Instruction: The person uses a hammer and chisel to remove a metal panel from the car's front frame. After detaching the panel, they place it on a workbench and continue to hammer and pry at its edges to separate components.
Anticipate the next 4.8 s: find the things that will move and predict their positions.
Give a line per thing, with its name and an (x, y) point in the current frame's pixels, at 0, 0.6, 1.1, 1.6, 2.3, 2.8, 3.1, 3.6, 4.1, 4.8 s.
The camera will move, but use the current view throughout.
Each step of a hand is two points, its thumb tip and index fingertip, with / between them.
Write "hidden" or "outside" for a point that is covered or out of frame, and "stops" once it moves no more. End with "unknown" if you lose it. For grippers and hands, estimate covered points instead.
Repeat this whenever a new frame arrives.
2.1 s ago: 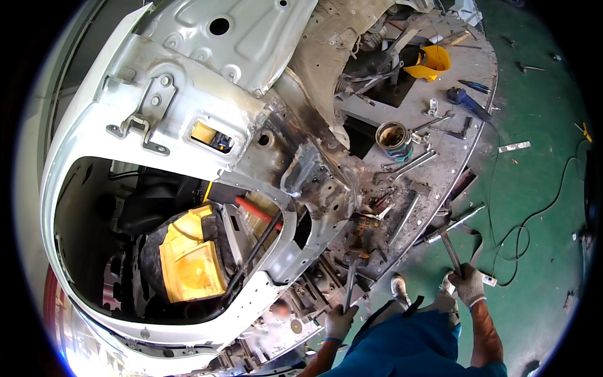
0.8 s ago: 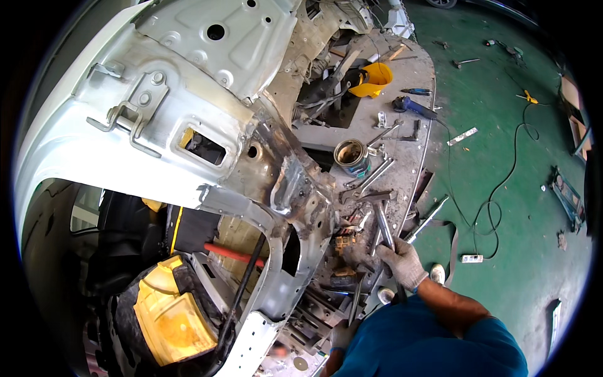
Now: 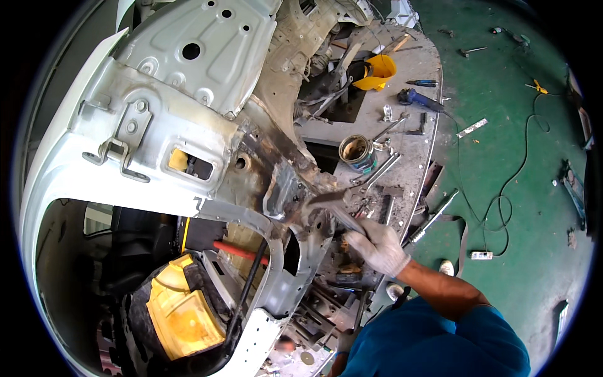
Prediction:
steel-handled body hammer: (345, 217) (289, 155) (304, 150) (293, 163) (396, 194) (481, 291) (469, 260) (437, 250) (480, 301) (476, 305)
slim dark chisel tool: (361, 309) (360, 322) (365, 316) (366, 320) (370, 320) (373, 317) (365, 321) (340, 320) (358, 288) (348, 288)
left hand: (361, 328)/(355, 334) (360, 343)/(356, 349) (362, 341)/(358, 346) (363, 339)/(359, 343) (368, 336)/(365, 343) (372, 334)/(369, 342) (365, 350)/(362, 357) (347, 341)/(348, 347) (351, 293)/(349, 298) (360, 279)/(357, 271)
right hand: (347, 238)/(353, 232) (286, 170)/(300, 163) (287, 168)/(299, 159) (284, 175)/(297, 166) (391, 206)/(400, 205) (479, 301)/(481, 305) (468, 272)/(472, 276) (439, 263)/(446, 263) (475, 317)/(480, 318) (472, 321)/(479, 321)

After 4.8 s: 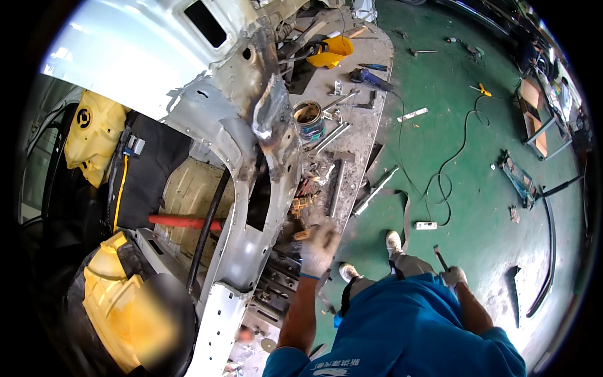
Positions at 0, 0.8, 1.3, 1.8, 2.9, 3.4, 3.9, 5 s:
steel-handled body hammer: (441, 259) (435, 270) (404, 211) (358, 156) (356, 163) (384, 163) (409, 163) (300, 103)
left hand: (331, 233)/(326, 225) (279, 185)/(266, 186) (270, 191)/(258, 194) (262, 209)/(250, 210) (281, 199)/(268, 204) (271, 210)/(257, 215) (273, 194)/(260, 193) (265, 176)/(251, 191)
right hand: (441, 274)/(447, 275) (434, 279)/(435, 282) (407, 222)/(409, 222) (361, 171)/(365, 172) (361, 189)/(364, 190) (392, 199)/(393, 199) (416, 175)/(419, 175) (310, 110)/(307, 100)

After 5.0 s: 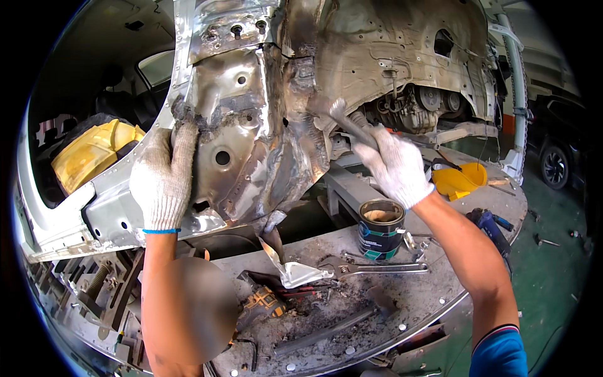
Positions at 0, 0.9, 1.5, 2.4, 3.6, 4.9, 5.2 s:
steel-handled body hammer: (351, 127) (342, 110) (353, 98) (384, 72) (399, 246) (410, 295) (410, 297)
left hand: (189, 129)/(174, 142) (193, 129)/(178, 139) (193, 130)/(177, 145) (196, 135)/(179, 145) (190, 138)/(175, 145) (148, 138)/(146, 136) (144, 138)/(141, 136)
right hand: (360, 148)/(369, 138) (343, 124)/(364, 119) (350, 119)/(368, 118) (376, 94)/(383, 96) (399, 253)/(409, 248) (413, 320)/(416, 311) (417, 320)/(413, 310)

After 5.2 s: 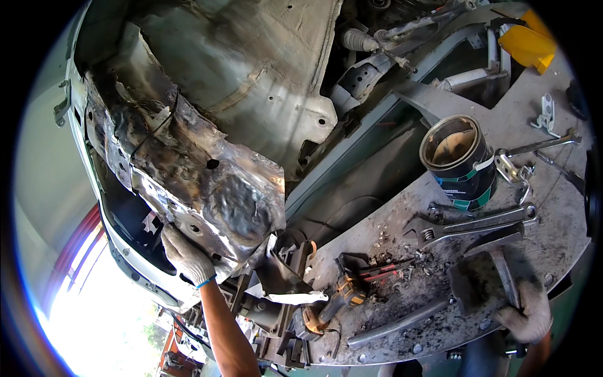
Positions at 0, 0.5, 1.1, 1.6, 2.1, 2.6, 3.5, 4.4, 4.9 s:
steel-handled body hammer: (504, 275) (505, 269) (508, 258) (514, 268) (503, 303) (489, 324) (475, 320) (478, 333) (477, 337)
left hand: (167, 230)/(172, 222) (162, 230)/(167, 221) (159, 233)/(160, 225) (166, 230)/(173, 223) (175, 224)/(179, 219) (146, 283)/(139, 270) outside (183, 217)/(180, 205) (188, 211)/(187, 201)
right hand: (504, 317)/(506, 295) (506, 318)/(506, 289) (504, 309)/(506, 284) (507, 311)/(510, 282) (505, 296)/(512, 283) (504, 285)/(517, 276) (508, 277)/(514, 267) (501, 283)/(511, 271) (500, 284)/(514, 274)

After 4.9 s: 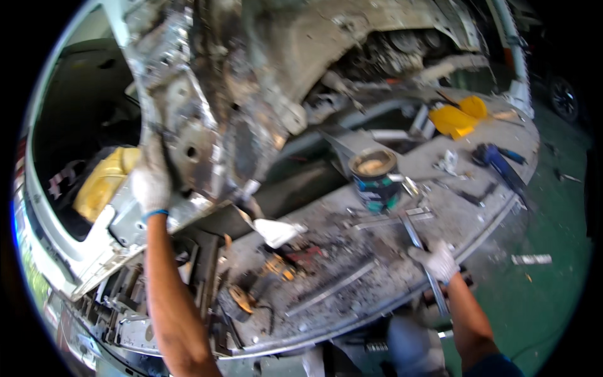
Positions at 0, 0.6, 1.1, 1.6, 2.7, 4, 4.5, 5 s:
steel-handled body hammer: (417, 245) (400, 224) (420, 231) stops
curved grey sheet-metal strip: hidden hidden hidden hidden (277, 362) outside outside outside
left hand: (154, 149)/(152, 140) (162, 143)/(159, 142) (174, 142)/(172, 156) outside outside outside outside outside
right hand: (411, 251)/(420, 249) (406, 233)/(408, 221) (475, 309)/(478, 298) (491, 354)/(496, 351) (430, 321)/(434, 313) outside outside (425, 232)/(426, 215)

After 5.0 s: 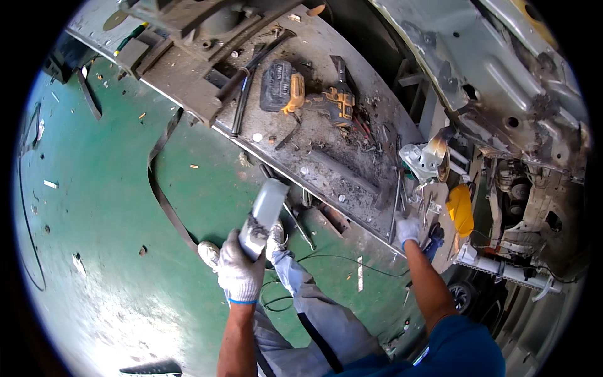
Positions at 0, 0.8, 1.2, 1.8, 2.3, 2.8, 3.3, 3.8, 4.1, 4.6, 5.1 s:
steel-handled body hammer: (396, 207) (411, 211) (383, 231) (359, 218) (341, 192) (330, 194) (317, 186) (358, 191) (348, 186) (323, 181) (310, 186)
curved grey sheet-metal strip: (256, 229) (273, 212) (265, 196) (275, 203) (286, 187) (287, 190) stops
left hand: (258, 248)/(233, 229) (270, 212)/(277, 216) (282, 220)/(250, 204) (282, 215)/(277, 207) (287, 198)/(283, 195) (290, 203)/(287, 203) stops
right hand: (395, 213)/(404, 208) (400, 230)/(401, 223) (370, 260)/(377, 251) (345, 246)/(353, 240) (331, 221)/(332, 214) (322, 211)/(320, 206) (313, 204)/(315, 201) (317, 198)/(320, 201) (320, 197)/(323, 196) (313, 197)/(321, 198) (304, 200)/(316, 199)

